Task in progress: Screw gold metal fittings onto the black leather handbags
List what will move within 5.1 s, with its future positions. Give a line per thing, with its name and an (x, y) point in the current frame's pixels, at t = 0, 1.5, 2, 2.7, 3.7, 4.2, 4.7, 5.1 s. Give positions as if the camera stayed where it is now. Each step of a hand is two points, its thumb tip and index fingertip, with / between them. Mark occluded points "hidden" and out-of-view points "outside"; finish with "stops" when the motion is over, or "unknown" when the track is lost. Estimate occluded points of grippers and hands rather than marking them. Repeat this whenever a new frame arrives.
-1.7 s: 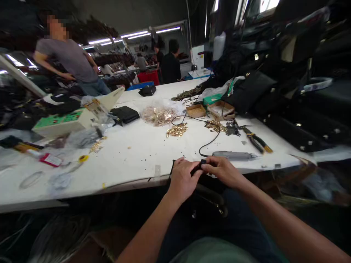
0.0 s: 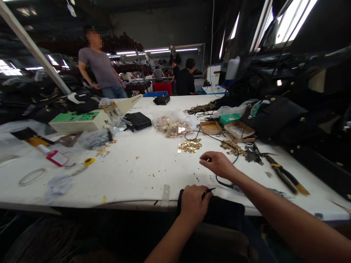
black leather handbag: (218, 223) (217, 219) (218, 219) (225, 240) (225, 243) (226, 248) (225, 249) (223, 249)
gold metal clasp frame: hidden hidden (199, 153) (213, 187) (212, 189) (214, 195) stops
left hand: (210, 194)/(209, 193) (207, 187)/(209, 188) (207, 184)/(209, 187) (210, 188)/(211, 185) (212, 191)/(214, 194) (213, 194)/(215, 195) (213, 201)/(215, 196) (213, 202)/(213, 196)
right hand: (201, 161)/(201, 162) (195, 157)/(195, 158) (203, 155)/(202, 158) (216, 188)/(214, 192) (217, 190)/(212, 192) (218, 192)/(214, 196) (217, 199)/(213, 195) (217, 205)/(210, 195)

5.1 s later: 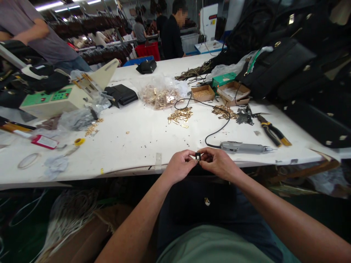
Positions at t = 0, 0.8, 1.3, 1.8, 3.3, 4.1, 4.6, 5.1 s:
black leather handbag: (204, 194) (204, 195) (204, 193) (204, 193) (205, 191) (192, 212) (200, 187) (204, 192)
gold metal clasp frame: (198, 157) (198, 159) (199, 160) (199, 160) (199, 157) (207, 210) (197, 157) (195, 155)
left hand: (198, 162)/(198, 157) (196, 166)/(200, 160) (196, 168)/(200, 160) (197, 166)/(200, 160) (198, 158)/(199, 163) (205, 190)/(216, 178) (197, 164)/(202, 170) unknown
right hand: (201, 164)/(196, 157) (201, 165)/(194, 158) (200, 154)/(198, 160) (201, 159)/(197, 159) (202, 157)/(199, 161) (214, 216)/(206, 213) (200, 155)/(198, 156) (198, 155)/(196, 155)

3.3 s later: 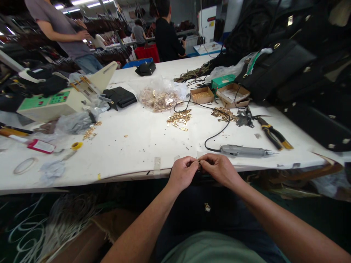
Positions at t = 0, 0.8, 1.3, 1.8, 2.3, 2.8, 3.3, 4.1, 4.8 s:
black leather handbag: (205, 199) (191, 224) (200, 194) (204, 199) (205, 207) (207, 207) (207, 203) (208, 205) (210, 195)
gold metal clasp frame: (199, 162) (207, 222) (197, 162) (195, 159) stops
left hand: (197, 163)/(199, 169) (204, 200)/(217, 186) (196, 170)/(201, 176) unknown
right hand: (202, 163)/(198, 166) (214, 229)/(205, 225) (199, 161)/(197, 161) (198, 159)/(195, 159) (198, 158)/(196, 158) (198, 158)/(195, 158) (198, 157)/(195, 157) (200, 161)/(197, 157) (219, 144)/(216, 143)

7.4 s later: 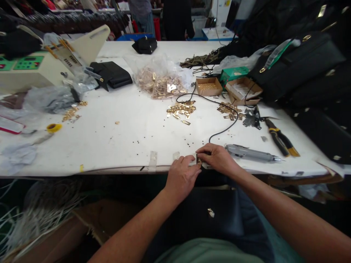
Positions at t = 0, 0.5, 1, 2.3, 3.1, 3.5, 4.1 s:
right hand: (199, 154)/(196, 155) (199, 155)/(195, 155) (202, 154)/(199, 155) (201, 155)/(197, 156) (203, 155)/(199, 156) (202, 155)/(199, 157) (204, 161)/(198, 157)

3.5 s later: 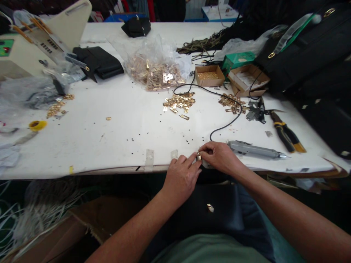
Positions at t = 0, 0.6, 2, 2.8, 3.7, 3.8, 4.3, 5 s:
black leather handbag: (208, 205) (210, 203) (209, 203) (212, 200) (218, 201) (218, 200) (217, 198) (209, 209)
gray electric screwdriver: (256, 150) (256, 150) (256, 150) (256, 150) (319, 101) (309, 97) (276, 95) (249, 128)
left hand: (198, 170)/(201, 161) (198, 169)/(200, 159) (198, 170)/(201, 161) (197, 168)/(201, 159) (200, 168)/(204, 159) (200, 168)/(204, 159) (201, 167)/(205, 159) (206, 171)/(204, 161)
right hand: (202, 154)/(199, 155) (204, 160)/(198, 155) (205, 160)/(200, 154) (235, 138)/(233, 136) (291, 96)/(289, 102) (285, 91)/(281, 100) (258, 90)/(258, 98) (239, 114)/(234, 124)

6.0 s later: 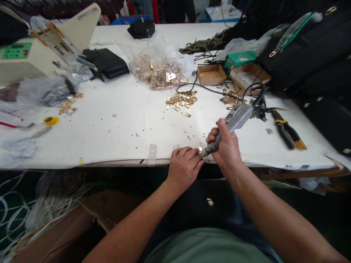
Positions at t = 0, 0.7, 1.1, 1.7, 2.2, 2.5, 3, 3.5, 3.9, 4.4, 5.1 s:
black leather handbag: (206, 201) (207, 200) (206, 198) (205, 197) (204, 199) (205, 201) (206, 200) (211, 193) (211, 193) (207, 200) (205, 202)
gray electric screwdriver: (230, 126) (232, 125) (232, 116) (211, 120) (206, 120) (208, 119) (274, 95) (289, 88) (279, 93) (257, 114) (227, 127)
right hand: (221, 119)/(220, 127) (222, 119)/(221, 127) (219, 112)/(219, 120) (194, 127)/(198, 132) (192, 130)/(197, 137) (191, 128)/(196, 132) (241, 102)/(239, 103) (261, 89)/(260, 96) (256, 91)/(255, 100) (239, 108)/(238, 121) (214, 123)/(216, 132)

